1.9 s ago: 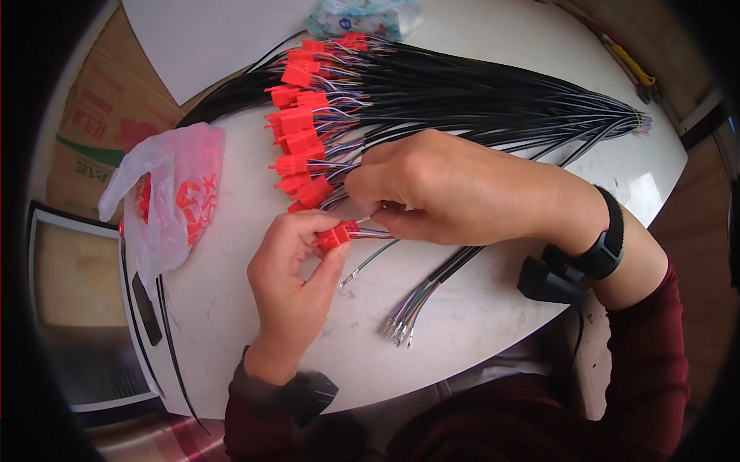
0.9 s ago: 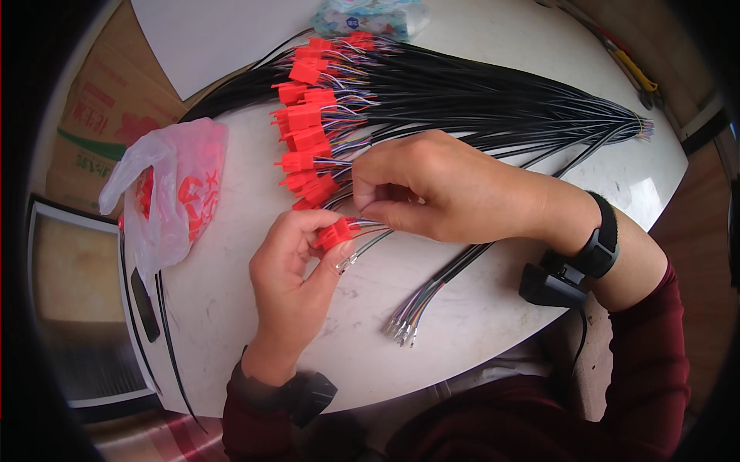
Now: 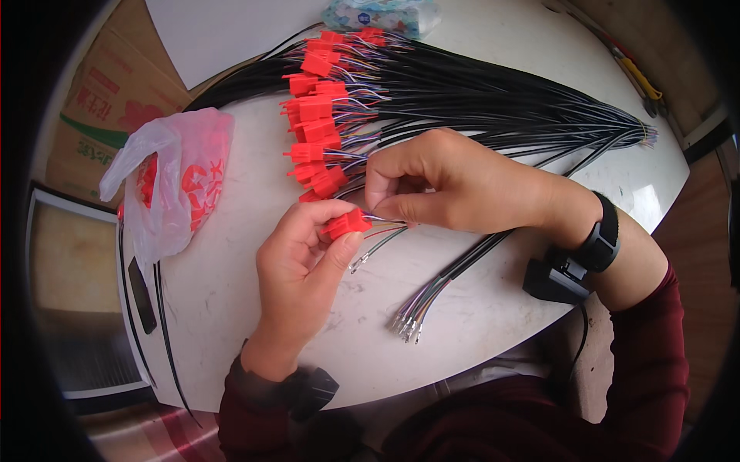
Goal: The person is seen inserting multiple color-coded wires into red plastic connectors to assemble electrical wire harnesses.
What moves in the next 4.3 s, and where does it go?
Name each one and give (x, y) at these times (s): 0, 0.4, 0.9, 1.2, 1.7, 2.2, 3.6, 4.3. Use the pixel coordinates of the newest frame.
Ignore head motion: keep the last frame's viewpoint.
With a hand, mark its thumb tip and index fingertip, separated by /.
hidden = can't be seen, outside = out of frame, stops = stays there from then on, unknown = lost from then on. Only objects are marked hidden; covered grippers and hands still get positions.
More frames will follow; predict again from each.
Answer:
black cable with colored wires: (395, 224) (392, 231) (403, 230) (412, 209) (393, 215) (389, 217) stops
right hand: (384, 211)/(387, 207) (382, 217)/(385, 210) (378, 221)/(372, 218) (375, 200)/(362, 198) (386, 202)/(389, 192) (398, 205)/(394, 196) (387, 207)/(383, 197) (384, 212)/(380, 204)

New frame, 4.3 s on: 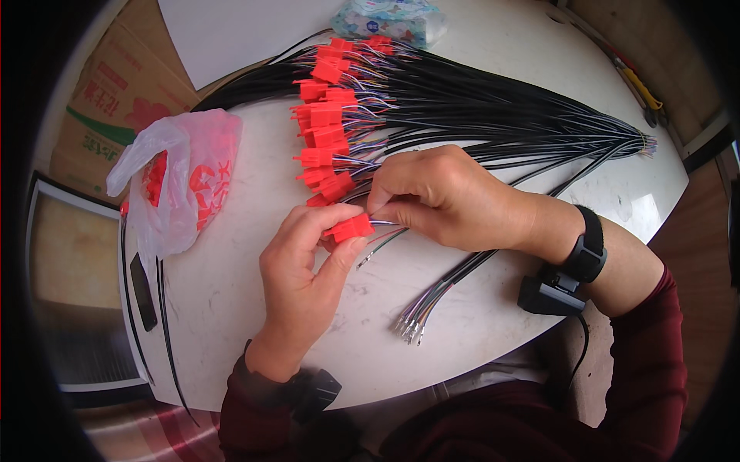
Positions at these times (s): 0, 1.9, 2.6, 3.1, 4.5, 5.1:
red plastic connector: (350, 228) (341, 204) (341, 206) hidden hidden hidden
black cable with colored wires: (391, 225) (407, 211) (407, 213) (404, 216) (383, 225) (372, 231)
left hand: (360, 239)/(354, 212) (357, 243)/(359, 225) (370, 250)/(363, 238) (371, 247)/(362, 236) (359, 226)/(360, 234) (361, 234)/(359, 239)
right hand: (390, 217)/(386, 210) (385, 196)/(378, 192) (383, 199)/(377, 196) unknown

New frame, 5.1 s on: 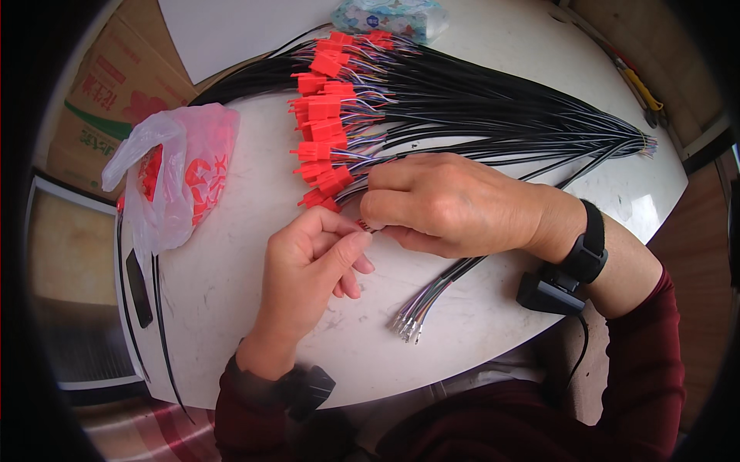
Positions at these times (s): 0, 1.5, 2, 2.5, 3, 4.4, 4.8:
black cable with colored wires: (370, 228) hidden (374, 218) (385, 213) (370, 216) (368, 228) (389, 209)
left hand: (358, 230)/(356, 235) (360, 242)/(363, 245) (342, 234)/(332, 239) (328, 216)/(342, 208) (333, 222)/(341, 202) (336, 210)/(344, 203) (330, 206)/(341, 193)
right hand: (396, 229)/(385, 217) (399, 249)/(383, 241) (395, 217)/(380, 202) (381, 200)/(377, 196) (381, 195)/(384, 193) (385, 232)/(388, 217) (379, 198)/(377, 196)

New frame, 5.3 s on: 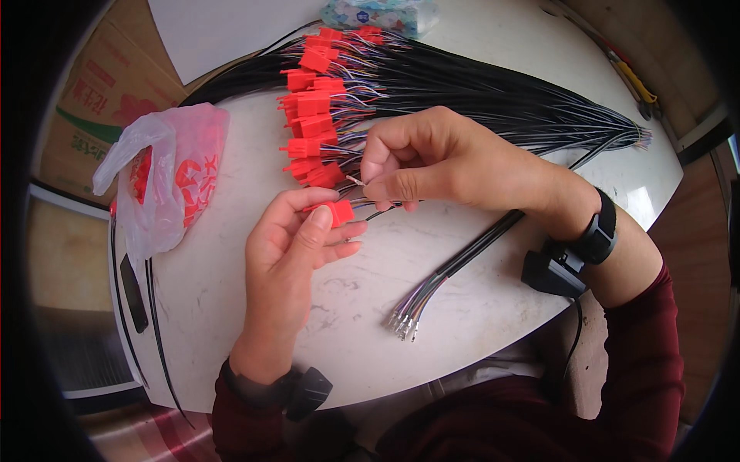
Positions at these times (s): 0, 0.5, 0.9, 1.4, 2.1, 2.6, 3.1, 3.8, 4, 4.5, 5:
red plastic connector: (336, 213) (334, 214) (336, 216) (339, 216) (339, 215) (339, 216) (334, 212) (323, 209) stops
black cable with colored wires: (391, 204) (375, 212) (401, 207) (396, 210) (382, 213) (373, 215) (361, 203) (350, 199) (349, 201) (349, 200) (350, 192)
left hand: (318, 205)/(331, 196) (316, 205)/(333, 196) (316, 204)/(334, 198) (318, 204)/(335, 195) (318, 202)/(335, 194) (321, 205)/(336, 195) (332, 218)/(330, 188) (323, 220)/(318, 185) (320, 222)/(313, 184) (327, 221)/(320, 184) (329, 219)/(321, 184)
right hand: (374, 193)/(372, 192) (378, 208)/(382, 207) (379, 200)/(369, 206) (379, 202)/(362, 204) (374, 207)/(369, 205) (390, 205)/(382, 200) (386, 207)/(383, 198) (377, 205)/(385, 192) (375, 208)/(385, 196) (382, 211)/(370, 191) (382, 211)/(379, 198)

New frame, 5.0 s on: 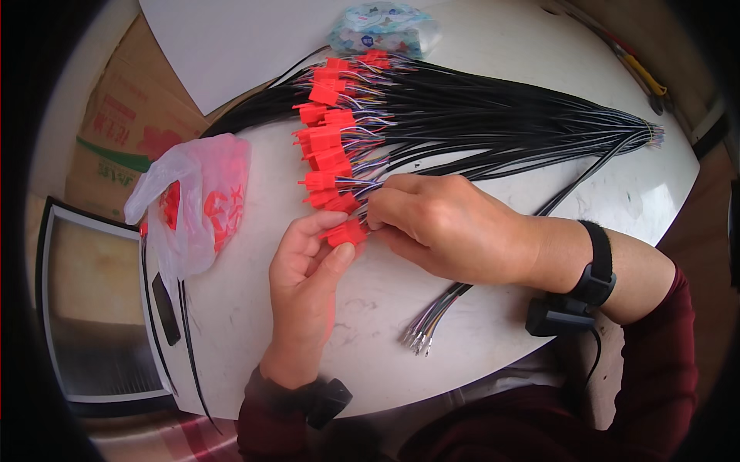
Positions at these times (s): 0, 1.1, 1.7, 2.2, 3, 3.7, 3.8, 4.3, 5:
red plastic connector: (345, 234) (351, 237) (370, 253) (372, 259) (377, 267) (380, 269) (380, 269) (378, 268) (362, 251)
black cable with colored wires: (364, 219) hidden (412, 218) (411, 225) (407, 249) (422, 224) (421, 224) (407, 247) (401, 230)
left hand: (347, 245)/(338, 212) (355, 249)/(347, 215) (367, 261)/(362, 235) (372, 264)/(370, 249) (377, 268)/(376, 255) (385, 273)/(383, 259) (385, 272)/(382, 258) (385, 274)/(381, 257) (372, 260)/(363, 234)
right hand: (394, 237)/(391, 225) (402, 241)/(393, 228) (388, 200)/(392, 194) (385, 213)/(378, 212) (392, 236)/(378, 228) (383, 213)/(381, 219) (383, 211)/(381, 218) (392, 231)/(387, 225) (387, 226)/(378, 220)

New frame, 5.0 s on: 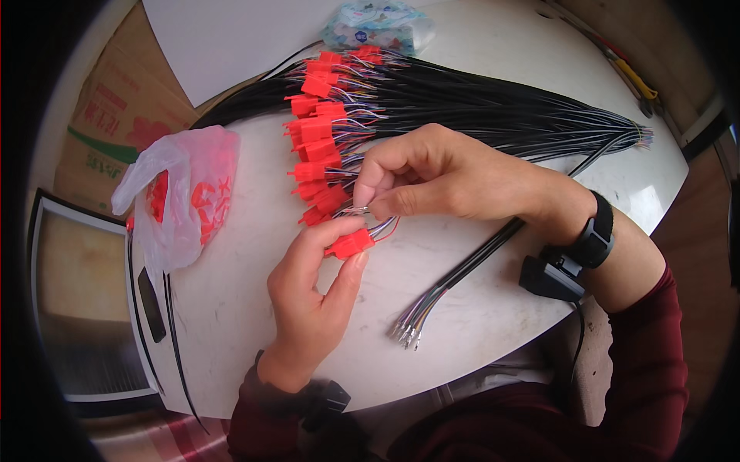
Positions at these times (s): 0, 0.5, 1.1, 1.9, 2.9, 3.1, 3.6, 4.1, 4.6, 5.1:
black cable with colored wires: (391, 222) (393, 224) (397, 232) (405, 241) (419, 253) (419, 252) (420, 247) (415, 255) (421, 245) (412, 231)
left hand: (361, 253)/(353, 225) (366, 252)/(357, 228) (366, 258)/(362, 230) (368, 257)/(363, 231) (365, 260)/(359, 231) (368, 261)/(363, 234) (364, 259)/(358, 233) (368, 265)/(362, 237) (357, 263)/(353, 236) (348, 255)/(344, 233)
right hand: (377, 217)/(368, 211) (378, 217)/(378, 211) (396, 222)/(404, 213) (398, 236)/(403, 226) (392, 241)/(401, 243) (391, 243)/(398, 245) (389, 235)/(398, 245) (392, 242)/(400, 249) (378, 240)/(369, 248) (368, 222)/(362, 221)

